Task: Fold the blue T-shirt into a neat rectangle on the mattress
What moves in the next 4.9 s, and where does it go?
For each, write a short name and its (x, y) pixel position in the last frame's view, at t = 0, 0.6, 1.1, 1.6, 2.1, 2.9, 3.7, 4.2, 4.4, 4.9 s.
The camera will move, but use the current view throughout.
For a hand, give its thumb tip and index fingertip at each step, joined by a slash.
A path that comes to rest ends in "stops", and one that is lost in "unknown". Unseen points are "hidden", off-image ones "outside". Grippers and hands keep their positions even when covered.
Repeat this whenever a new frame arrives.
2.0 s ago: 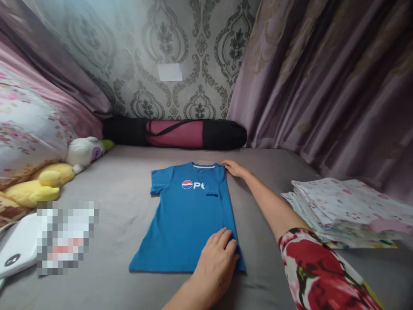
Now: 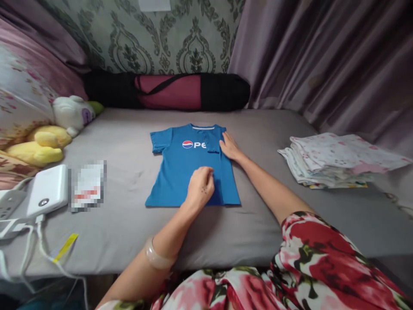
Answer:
blue T-shirt: (192, 164) (191, 167) (191, 167) (191, 167) (191, 167) (188, 170) (186, 170) (200, 171) (207, 171) (209, 169)
left hand: (211, 174)/(216, 173) (208, 175)/(213, 175) (207, 174)/(212, 173) (199, 168)/(199, 160) (172, 167)/(169, 164) (155, 184)/(155, 192) (156, 188)/(154, 193) (176, 188)/(180, 183) (189, 191)/(192, 188) (186, 191)/(190, 186)
right hand: (221, 141)/(223, 134) (220, 202)/(223, 183) (213, 175)/(215, 161) (204, 155)/(206, 150) (201, 145)/(206, 139) (179, 133)/(180, 128) (161, 133)/(162, 133) (189, 128)/(191, 127) (196, 134)/(198, 133) (199, 138)/(193, 125)

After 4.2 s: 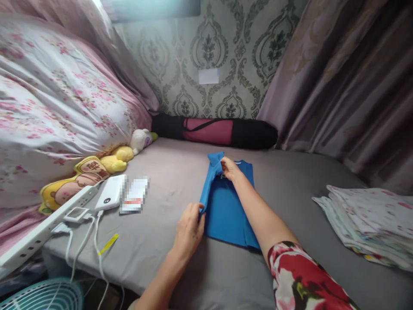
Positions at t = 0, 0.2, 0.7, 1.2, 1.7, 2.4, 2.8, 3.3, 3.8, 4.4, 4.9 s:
left hand: (202, 214)/(205, 210) (212, 220)/(216, 217) (209, 220)/(213, 216) (211, 222)/(214, 216) (207, 226)/(215, 221) (209, 231)/(219, 221) (216, 229)/(222, 224) (212, 223)/(217, 210) (212, 222)/(217, 211) (221, 228)/(224, 212) (202, 215)/(205, 206)
right hand: (219, 161)/(221, 161) (224, 166)/(226, 166) (226, 171)/(222, 159) (230, 166)/(226, 167) (218, 159)/(218, 159) (210, 154)/(211, 155) (210, 156)/(208, 157) (225, 163)/(226, 164) (229, 161)/(230, 159) (208, 165)/(211, 159) (210, 166)/(213, 161)

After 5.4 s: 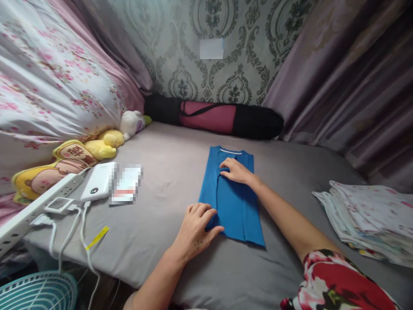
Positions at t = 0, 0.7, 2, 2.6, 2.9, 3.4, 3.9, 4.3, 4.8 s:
left hand: (223, 228)/(218, 213) (213, 217)/(217, 212) (183, 205)/(189, 195) (186, 206)/(190, 196) (190, 207)/(196, 198) (223, 218)/(220, 199) (214, 236)/(217, 220) (211, 230)/(215, 226) (196, 221)/(213, 214)
right hand: (221, 172)/(220, 169) (226, 161)/(220, 161) (195, 185)/(201, 172) (190, 214)/(194, 195) (203, 217)/(202, 198) (234, 215)/(237, 198) (245, 249)/(237, 222) (250, 241)/(243, 237) (270, 242)/(247, 227)

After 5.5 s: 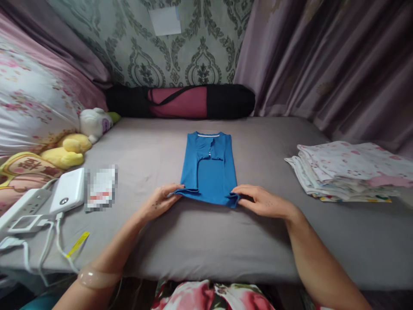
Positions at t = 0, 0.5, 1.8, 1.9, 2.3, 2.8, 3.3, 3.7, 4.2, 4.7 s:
left hand: (182, 195)/(187, 190) (188, 182)/(188, 188) (193, 182)/(190, 188) (193, 184)/(191, 187) (190, 175)/(189, 179) (186, 175)/(184, 182) (187, 176)/(186, 176) (184, 175)/(182, 170) (192, 185)/(197, 173) (182, 182)/(193, 170)
right hand: (239, 202)/(230, 197) (231, 205)/(225, 190) (235, 188)/(229, 184) (235, 185)/(231, 182) (237, 175)/(233, 172) (235, 174)/(233, 172) (234, 180)/(232, 173) (236, 179)/(233, 174) (217, 193)/(207, 179) (213, 186)/(201, 177)

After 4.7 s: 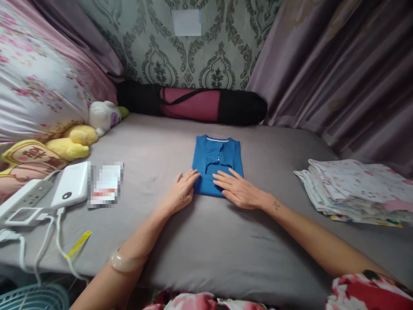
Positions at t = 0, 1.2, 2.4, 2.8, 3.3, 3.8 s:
left hand: (190, 187)/(202, 175) (179, 179)/(185, 166) (210, 195)/(213, 181) (210, 198)/(213, 185) (210, 200)/(215, 180) (210, 195)/(214, 191)
right hand: (223, 194)/(211, 184) (189, 195)/(180, 181) (222, 187)/(219, 172) (217, 195)/(214, 179) (216, 197)/(214, 179) (216, 200)/(213, 182)

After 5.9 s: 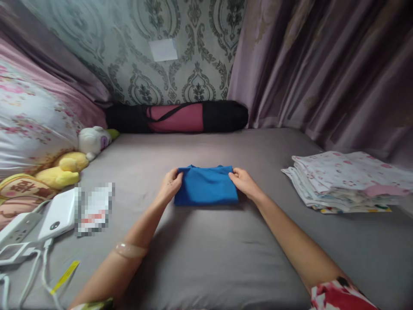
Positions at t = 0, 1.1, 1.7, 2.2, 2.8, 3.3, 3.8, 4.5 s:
right hand: (228, 174)/(226, 177) (230, 170)/(232, 173) (209, 178)/(208, 167) (208, 183)/(205, 172) (209, 181)/(206, 171) (210, 179)/(208, 169) (214, 176)/(217, 166) (220, 175)/(225, 167)

